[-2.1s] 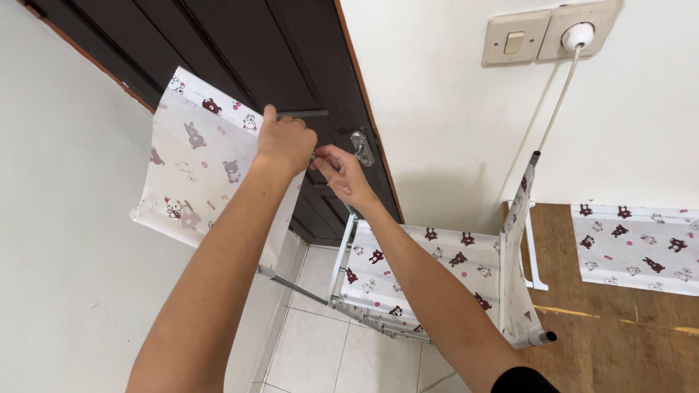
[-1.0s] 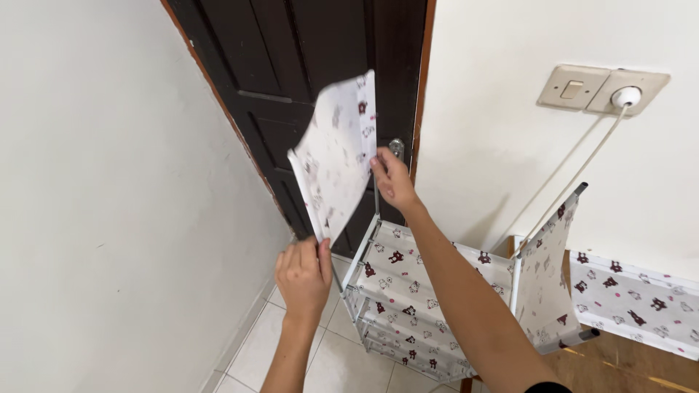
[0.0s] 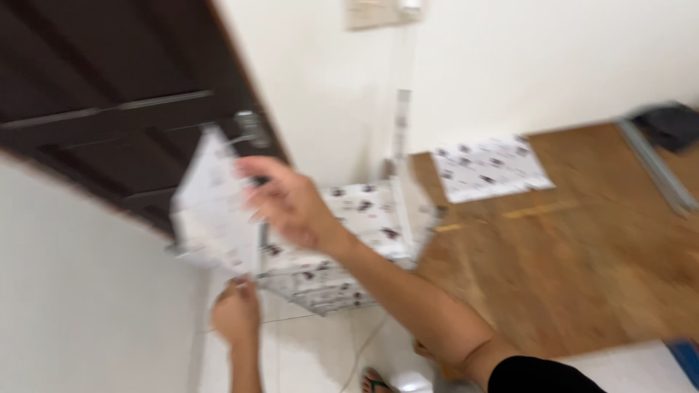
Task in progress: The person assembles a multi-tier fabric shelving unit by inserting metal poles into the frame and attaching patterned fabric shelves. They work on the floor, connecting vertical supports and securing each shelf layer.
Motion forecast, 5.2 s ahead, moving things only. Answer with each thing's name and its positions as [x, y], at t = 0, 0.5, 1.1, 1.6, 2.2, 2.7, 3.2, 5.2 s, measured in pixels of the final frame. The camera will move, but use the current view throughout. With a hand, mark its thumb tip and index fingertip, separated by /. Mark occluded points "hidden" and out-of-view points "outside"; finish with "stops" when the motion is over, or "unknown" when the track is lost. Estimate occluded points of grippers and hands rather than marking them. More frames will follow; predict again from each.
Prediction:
white plastic connector bar: hidden [438, 177] [439, 166] [549, 111] [466, 123] [441, 134] [439, 136] [472, 187]
left hand: [247, 274]/[242, 283] [368, 310]/[362, 313] [362, 267]/[362, 265] [446, 235]/[447, 208] [439, 232]/[439, 220] [442, 222]/[443, 214] [417, 99]/[419, 83] outside
right hand: [253, 195]/[246, 165] [446, 137]/[448, 139] [432, 193]/[428, 198] [534, 157]/[512, 163] [459, 168]/[462, 176] [445, 170]/[463, 180] [440, 177]/[448, 143] [539, 175]/[539, 175]

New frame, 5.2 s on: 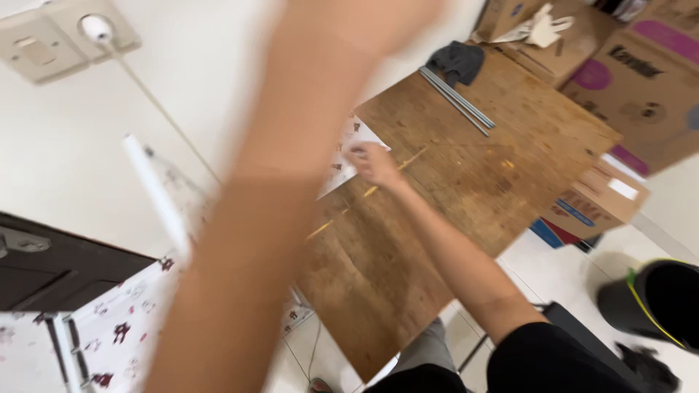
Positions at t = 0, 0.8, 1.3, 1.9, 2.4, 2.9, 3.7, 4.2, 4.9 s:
bear-print fabric shelf: [349, 153] [305, 197] [328, 197] [333, 194] [335, 196] [332, 201] [339, 209] [343, 211] [346, 208]
gray metal rod: [454, 103] [453, 96] [440, 110] [443, 133] [432, 143] [383, 181] [376, 208] stops
gray metal rod: [457, 99] [457, 99] [457, 99] [457, 99] [457, 99] [457, 99] [457, 99] [444, 96] [427, 127]
left hand: [399, 3]/[379, 10] [375, 171]/[374, 165] [391, 159]/[389, 157] [388, 159]/[384, 156] [399, 176]/[395, 169] [393, 179]/[391, 178] [406, 186]/[402, 186] [380, 147]/[373, 135] [378, 146]/[375, 138]
right hand: [350, 156]/[354, 154] [473, 133]/[479, 129] [478, 124]/[475, 134] [473, 124]/[486, 131] [462, 127]/[472, 129] [430, 154]/[436, 158] [420, 150]/[423, 151] [470, 117]/[466, 111] [460, 118]/[459, 124]

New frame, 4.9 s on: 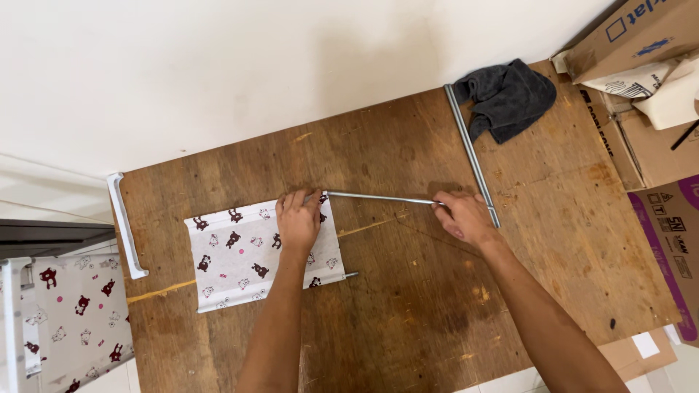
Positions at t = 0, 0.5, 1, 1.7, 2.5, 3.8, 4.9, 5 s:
gray metal rod: [393, 199] [386, 193] [268, 209] [267, 208] [255, 200] stops
gray metal rod: [471, 156] [471, 156] [471, 156] [471, 156] [456, 152] outside outside outside
gray metal rod: [475, 155] [475, 155] [475, 155] [475, 155] [463, 150] outside outside outside
left hand: [316, 205]/[318, 191] [317, 207]/[319, 194] [317, 210]/[316, 195] [321, 211]/[323, 196] [312, 235]/[312, 217] outside outside outside
right hand: [439, 208]/[437, 212] [423, 197]/[413, 192] [347, 208]/[341, 188] [350, 211]/[333, 192] [467, 204]/[471, 201] outside outside outside

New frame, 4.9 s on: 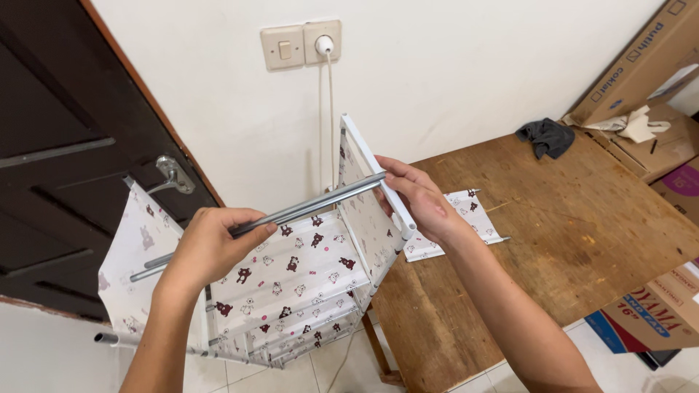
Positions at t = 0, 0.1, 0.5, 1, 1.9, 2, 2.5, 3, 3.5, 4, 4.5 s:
bear-print fabric shelf: [450, 225] [450, 225] [450, 225] [450, 225] [450, 225] [450, 225] [450, 225] [451, 233] [446, 231] [546, 110] [310, 172]
gray metal rod: [459, 249] [459, 249] [459, 249] [459, 249] [459, 249] [459, 249] [459, 249] [451, 268] [467, 258] [611, 127] [357, 217]
gray metal rod: [442, 195] [442, 195] [442, 195] [442, 195] [442, 195] [442, 195] [442, 195] [442, 207] [419, 222] [463, 90] hidden
gray metal rod: [264, 221] [264, 218] [261, 214] [236, 179] [241, 185] [243, 187] [315, 175] stops
left hand: [273, 227]/[269, 228] [276, 225]/[268, 221] [277, 215]/[277, 215] [261, 177]/[258, 177] [265, 182]/[262, 183] [266, 180]/[264, 182] [324, 171]/[317, 149] [465, 211]/[463, 202] [442, 210]/[440, 207] [497, 85]/[502, 68] [260, 93]/[248, 101]
right hand: [387, 176]/[370, 161] [387, 177]/[370, 162] [386, 178]/[373, 165] [388, 176]/[371, 161] [386, 179]/[370, 163] [385, 178]/[369, 163] [442, 186]/[442, 175] [497, 259]/[510, 253] [520, 244]/[518, 237] [668, 84]/[677, 83] [458, 133]/[459, 127]

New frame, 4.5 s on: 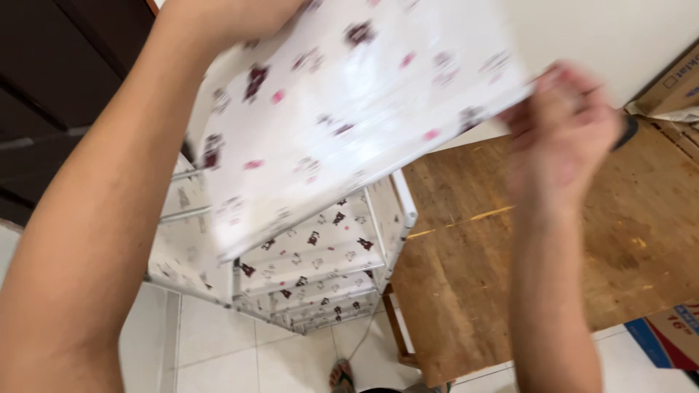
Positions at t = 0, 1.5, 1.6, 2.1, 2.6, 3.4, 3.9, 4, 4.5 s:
bear-print fabric shelf: [349, 109] [238, 147] [248, 148] [248, 144] [248, 141] [248, 146] [248, 156] stops
gray metal rod: [399, 164] [242, 207] [251, 207] [254, 181] [249, 182] [256, 190] [251, 218] stops
gray metal rod: hidden [240, 78] [240, 77] [236, 85] [234, 85] [245, 96] stops
left hand: outside/[289, 11] [272, 76]/[277, 78] [272, 76]/[278, 79] [280, 79]/[281, 83] [280, 80]/[283, 85] [362, 176]/[365, 175] [368, 198]/[369, 183] [368, 197]/[367, 183] [370, 198]/[374, 190]
right hand: [549, 69]/[551, 62] [364, 195]/[364, 187] [365, 214]/[372, 203] [374, 102]/[374, 94] [369, 106]/[364, 95] [376, 106]/[370, 97] stops

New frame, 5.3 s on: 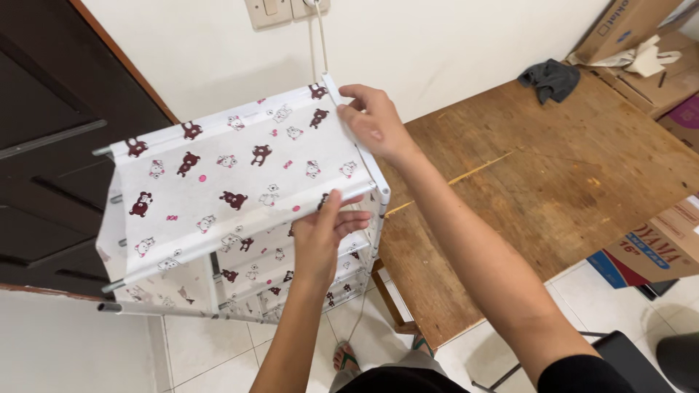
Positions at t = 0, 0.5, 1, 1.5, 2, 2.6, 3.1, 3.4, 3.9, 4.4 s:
white plastic connector bar: hidden [347, 174] [372, 166] [388, 54] outside outside [46, 187] [48, 201] [51, 206] [36, 210]
bear-print fabric shelf: [240, 180] [255, 169] [289, 167] [233, 165] stops
gray metal rod: [242, 236] [257, 225] [294, 215] [249, 218] stops
left hand: [333, 192]/[345, 189] [160, 261]/[124, 281] [174, 267]/[181, 262] [75, 298]/[79, 276] [10, 258]/outside outside/[3, 189] [144, 297]/[134, 283] [140, 299]/[131, 289] [79, 187]/[88, 166] [132, 128]/[153, 136]
right hand: [338, 103]/[339, 91] [392, 167]/[396, 166] [371, 191]/[375, 201] [417, 130]/[396, 117] [52, 278]/[29, 232] outside [99, 232]/[114, 184] [100, 240]/[117, 194] [107, 241]/[119, 186] [102, 245]/[117, 192]

